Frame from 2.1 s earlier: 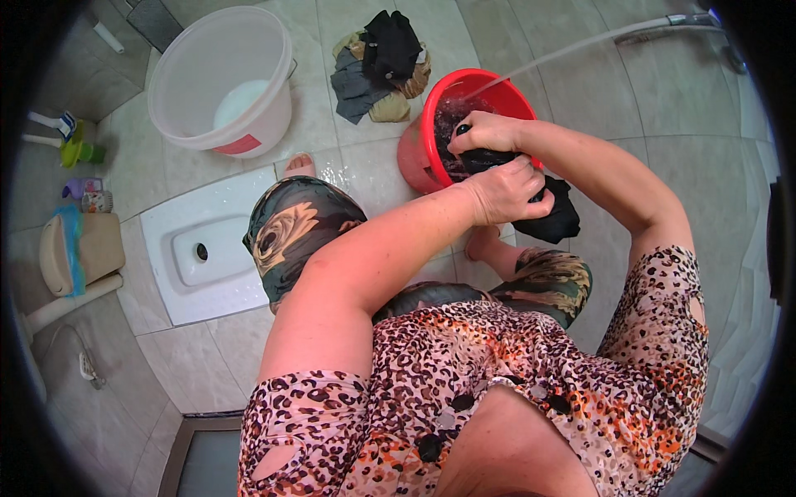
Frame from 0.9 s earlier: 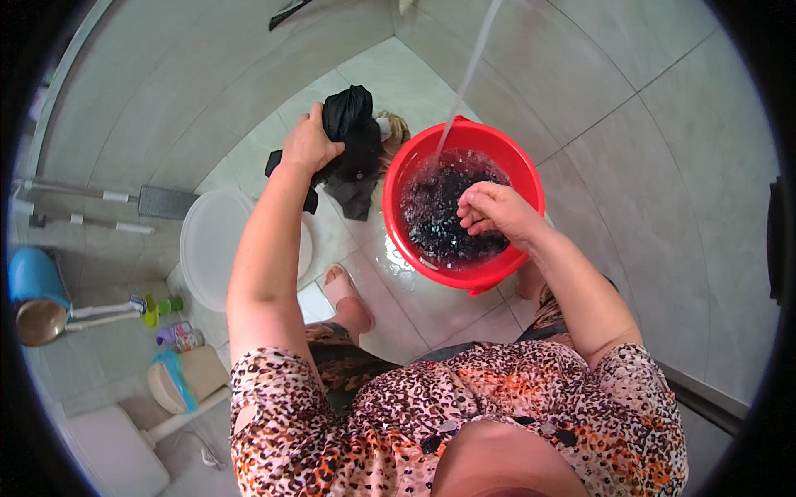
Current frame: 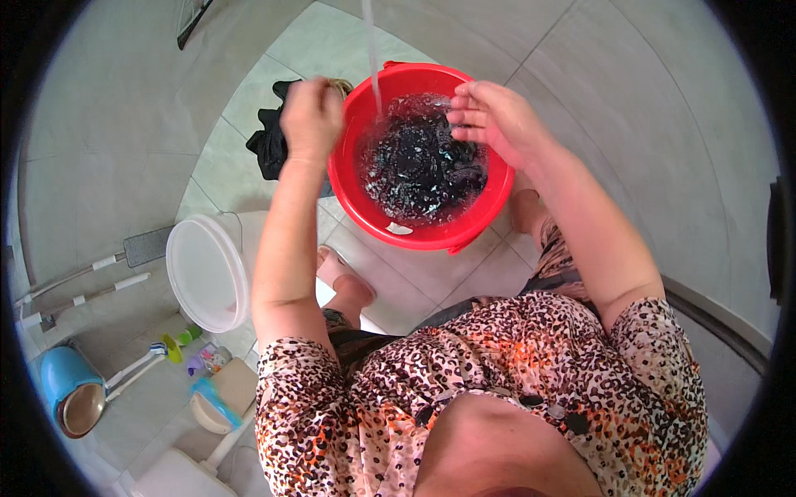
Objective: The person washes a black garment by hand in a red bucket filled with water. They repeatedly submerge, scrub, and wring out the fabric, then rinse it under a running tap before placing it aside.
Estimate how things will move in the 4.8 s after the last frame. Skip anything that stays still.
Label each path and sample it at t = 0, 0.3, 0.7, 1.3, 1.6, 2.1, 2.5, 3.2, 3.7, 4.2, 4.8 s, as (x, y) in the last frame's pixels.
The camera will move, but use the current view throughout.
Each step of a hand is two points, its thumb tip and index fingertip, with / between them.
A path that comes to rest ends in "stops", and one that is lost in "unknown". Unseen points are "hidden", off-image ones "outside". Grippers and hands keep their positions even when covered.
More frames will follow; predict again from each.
long black garment: (423, 164) (424, 171) (417, 185) (422, 160) (447, 143) (414, 132) (420, 142) (416, 165) (442, 134) (409, 149) (405, 174)
left hand: (340, 96)/(332, 83) (422, 193)/(460, 155) (404, 172)/(397, 151) (415, 153)/(396, 148) (474, 149)/(441, 147) (360, 134)/(348, 136) (419, 173)/(409, 137) (380, 151)/(370, 143) (394, 129)/(378, 93) (363, 159)/(352, 132) (363, 172)/(360, 155)
right hand: (467, 87)/(457, 95) (456, 67)/(446, 75) (444, 83)/(435, 92) (415, 104)/(396, 125) (403, 105)/(371, 115) (433, 120)/(423, 111) (429, 155)/(435, 147) (411, 99)/(414, 114) (414, 85)/(380, 101) (421, 148)/(427, 147) (404, 174)/(413, 161)

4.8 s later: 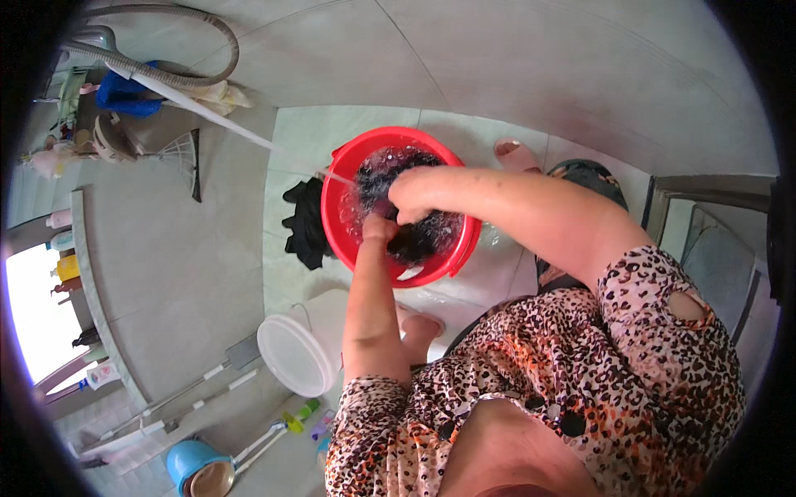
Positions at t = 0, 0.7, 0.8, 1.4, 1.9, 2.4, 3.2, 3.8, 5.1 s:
long black garment: (410, 217) (332, 226) (339, 217) (440, 223) (409, 226) (254, 179) (424, 155) (505, 96) (431, 131)
left hand: (395, 223)/(388, 209) (268, 237)/(239, 189) (312, 222)/(278, 182) (426, 199)/(426, 182) (382, 215)/(378, 200) (136, 205)/(130, 185) (393, 160)/(379, 137) (432, 232)/(417, 201) (441, 119)/(438, 98)
right hand: (403, 221)/(410, 204) (338, 210)/(319, 194) (344, 205)/(330, 192) (393, 203)/(401, 187) (396, 203)/(398, 192) (401, 195)/(360, 126) (403, 100)/(393, 95) (505, 154)/(480, 143) (374, 89)/(388, 92)

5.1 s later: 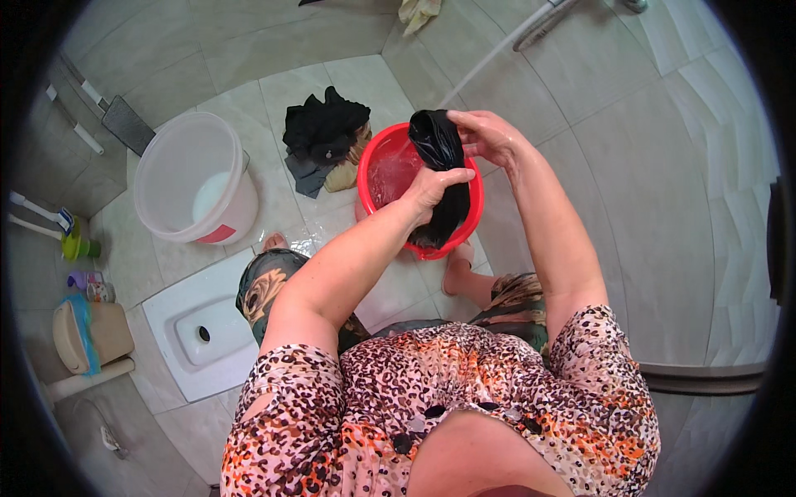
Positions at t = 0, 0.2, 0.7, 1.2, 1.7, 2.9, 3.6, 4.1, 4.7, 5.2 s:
long black garment: (445, 174) (468, 178) (477, 202) (465, 220) (468, 202) (442, 170) (417, 166) (386, 216) (433, 218) (431, 225)
left hand: (471, 174)/(468, 161) (480, 168)/(490, 177) (504, 187)/(494, 188) (488, 200)/(470, 187) (476, 168)/(485, 189) (485, 171)/(455, 144) (378, 127)/(418, 132) (410, 159)/(421, 171) (451, 177)/(476, 182) (458, 220)/(455, 208)
right hand: (450, 114)/(449, 124) (492, 112)/(458, 114) (461, 128)/(460, 134) (448, 169)/(463, 151) (497, 121)/(470, 121) (450, 178)/(416, 182) (428, 161)/(417, 169) (419, 184)/(420, 170) (482, 151)/(443, 146) (438, 161)/(441, 155)

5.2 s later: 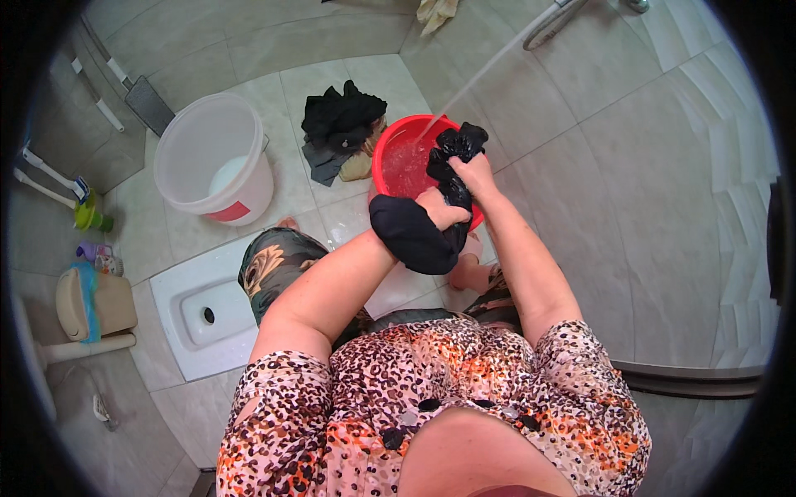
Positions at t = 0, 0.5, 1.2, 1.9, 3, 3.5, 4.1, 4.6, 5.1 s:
long black garment: (442, 221) (429, 244) (410, 213) (429, 246) (381, 213) (358, 214) (348, 210) (364, 215) (419, 203)
red plastic bucket: (428, 178) (428, 178) (428, 178) (428, 178) (447, 197) (441, 219) (407, 216) (395, 222) (382, 232)
left hand: (468, 217)/(467, 205) (464, 208)/(468, 204) (443, 141)/(449, 147) (475, 183)/(479, 170) (388, 117)/(397, 115) (362, 117)/(372, 118) (349, 95)/(360, 94) (363, 104)/(368, 105) (418, 116)/(401, 111)
right hand: (452, 159)/(456, 154) (443, 139)/(466, 159) (482, 128)/(446, 127) (509, 126)/(453, 124) (498, 180)/(506, 183) (497, 202)/(492, 196) (469, 207)/(463, 198) (451, 208)/(448, 206) (439, 213)/(445, 196)

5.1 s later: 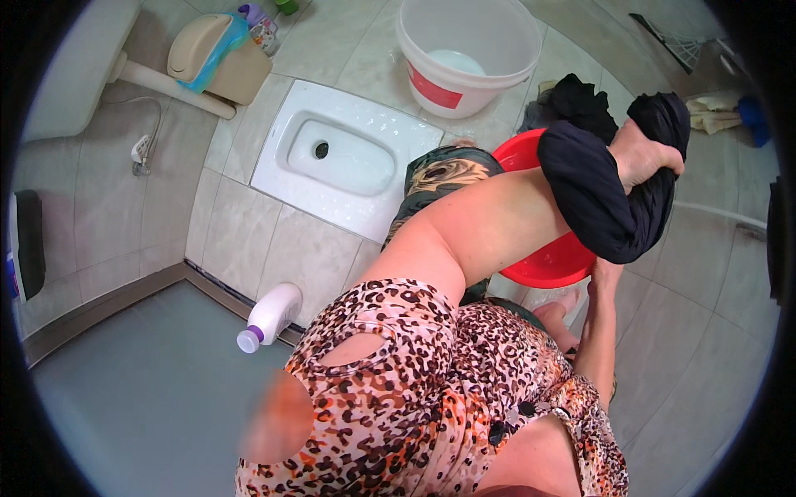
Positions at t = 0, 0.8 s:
right hand: (598, 236)/(608, 227) (598, 219)/(602, 209)

